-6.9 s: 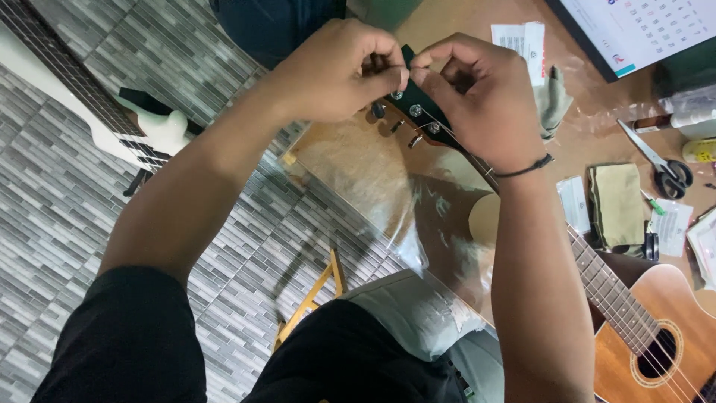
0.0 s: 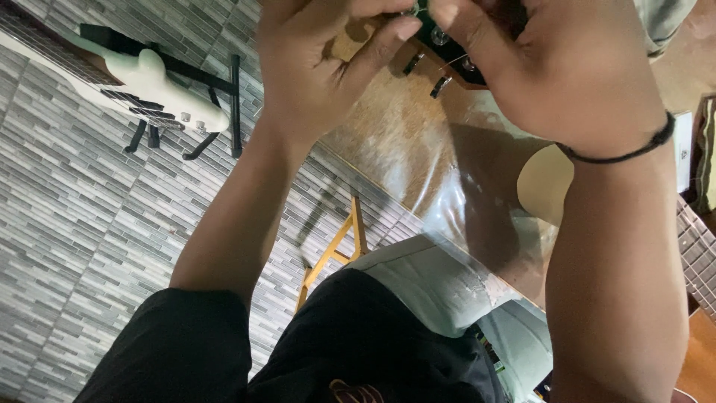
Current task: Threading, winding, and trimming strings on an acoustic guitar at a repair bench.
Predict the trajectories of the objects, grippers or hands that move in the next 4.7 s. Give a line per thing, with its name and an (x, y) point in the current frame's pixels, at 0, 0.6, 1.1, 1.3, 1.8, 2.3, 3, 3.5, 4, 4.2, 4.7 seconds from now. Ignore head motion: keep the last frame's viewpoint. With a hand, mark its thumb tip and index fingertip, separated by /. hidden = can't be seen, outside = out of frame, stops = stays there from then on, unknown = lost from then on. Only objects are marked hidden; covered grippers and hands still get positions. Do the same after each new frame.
thin metal guitar string: (422, 9) (406, 18) (416, 9) (417, 11) (410, 24) outside outside outside outside outside outside
left hand: (408, 25)/(399, 6) (389, 20)/(382, 42) (391, 15)/(387, 13) unknown
right hand: (456, 4)/(505, 36) (425, 18)/(428, 21) (444, 13)/(489, 39) (439, 14)/(486, 39) (424, 23)/(434, 29) (456, 4)/(469, 10) outside outside outside (537, 2)/outside (514, 3)/outside

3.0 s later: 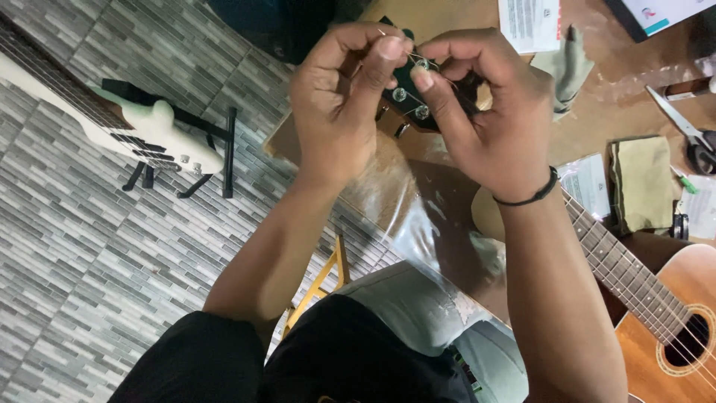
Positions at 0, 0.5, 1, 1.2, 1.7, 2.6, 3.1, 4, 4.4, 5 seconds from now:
thin metal guitar string: (412, 56) (415, 53) (423, 52) (425, 53) (437, 54) (425, 45) (431, 43) (414, 26) (413, 21) (425, 27)
black string winder and cutter tool: (679, 226) (679, 226) (679, 226) (679, 226) (679, 226) (679, 226) (679, 226) (679, 226) (679, 226) (711, 195)
left hand: (392, 47)/(396, 43) (405, 85)/(407, 39) (416, 61)/(412, 53) (410, 51)/(408, 39) (419, 46)/(417, 35) (412, 44)/(421, 34) (418, 53)/(425, 32) (411, 51)/(408, 51) (411, 41)/(410, 48) (425, 49)/(422, 47)
right hand: (421, 71)/(429, 54) (433, 51)/(432, 59) (445, 53)/(429, 64) (447, 76)/(440, 58) (436, 76)/(453, 46) (432, 54)/(436, 51) (432, 52)/(434, 58) (705, 152)/(695, 150) (696, 197)/(688, 204) (699, 183)/outside

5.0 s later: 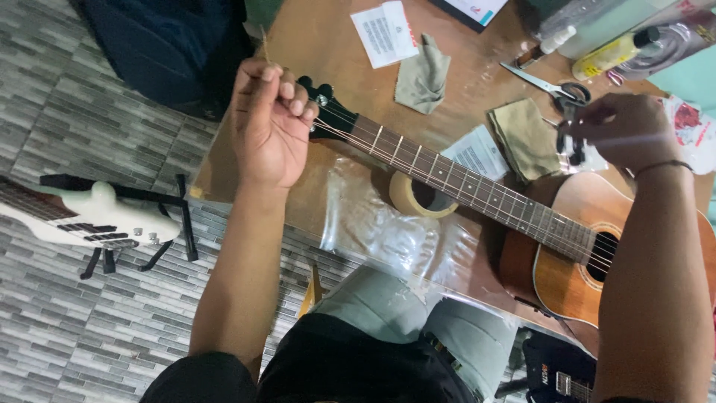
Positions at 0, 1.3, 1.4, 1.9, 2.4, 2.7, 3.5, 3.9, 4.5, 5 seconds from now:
thin metal guitar string: (268, 63) (309, 78) (311, 78) (307, 68) (313, 68) (318, 71) (316, 75) (314, 82) (309, 87) (306, 92)
black string winder and cutter tool: (571, 134) (329, 79) (328, 76) (312, 92) (332, 93) (343, 81) (331, 89) (295, 71) (319, 76) (321, 82)
left hand: (275, 79)/(273, 78) (308, 92)/(304, 89) (309, 90)/(307, 91) (303, 84)/(308, 88) (309, 88)/(312, 87) (312, 90)/(315, 90) (311, 88)/(315, 89) (306, 85)/(314, 90) (306, 91)/(316, 87) (305, 94)/(319, 95)
right hand: (563, 128)/(580, 121) (322, 32)/(332, 41) (322, 28)/(328, 34) (316, 72)/(324, 54) (339, 85)/(332, 53) (342, 72)/(350, 50) (335, 86)/(353, 72) (325, 113)/(334, 91) (319, 113)/(343, 89) (318, 112)/(294, 49)

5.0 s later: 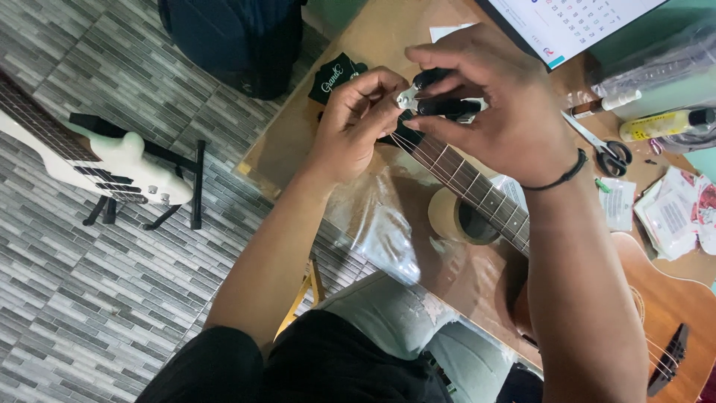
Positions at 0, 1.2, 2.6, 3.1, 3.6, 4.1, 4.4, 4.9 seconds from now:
thin metal guitar string: (402, 98) (405, 95) (414, 100) (413, 100) (412, 100) (413, 96) (414, 94) (415, 90)
black string winder and cutter tool: (436, 96) (440, 69) (434, 105) (420, 66) (427, 44) (411, 147) (417, 146) (427, 88)
right hand: (410, 121)/(413, 57) (416, 72)/(415, 85) (403, 125)/(409, 94) (406, 116)/(407, 84) (417, 112)/(462, 13) (417, 124)/(410, 114) (431, 148)/(414, 114) (417, 118)/(425, 117)

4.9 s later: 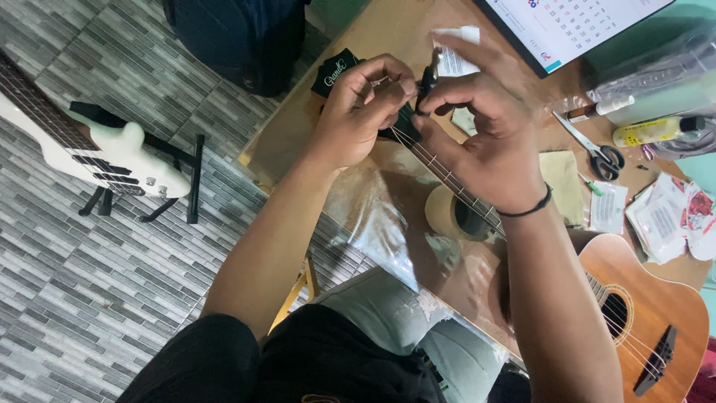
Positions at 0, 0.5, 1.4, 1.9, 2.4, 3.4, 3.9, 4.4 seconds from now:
thin metal guitar string: (416, 85) (420, 85) (381, 66) (352, 51) (342, 57) (349, 67) (340, 67) (348, 76)
black string winder and cutter tool: (427, 83) (492, 109) (479, 114) (472, 116) stops
left hand: (410, 89)/(410, 95) (413, 92)/(413, 98) (368, 47)/(374, 48) (346, 55)/(354, 57) (330, 57)/(329, 43) (342, 63)/(340, 73) (340, 67)/(337, 79) (305, 56)/(304, 48)
right hand: (417, 112)/(425, 110) (520, 57)/(559, 37) (411, 45)/(407, 56) (354, 61)/(357, 64) (353, 68)/(354, 75) (358, 71)/(360, 76) (346, 71)/(347, 70) (355, 78)/(356, 80)

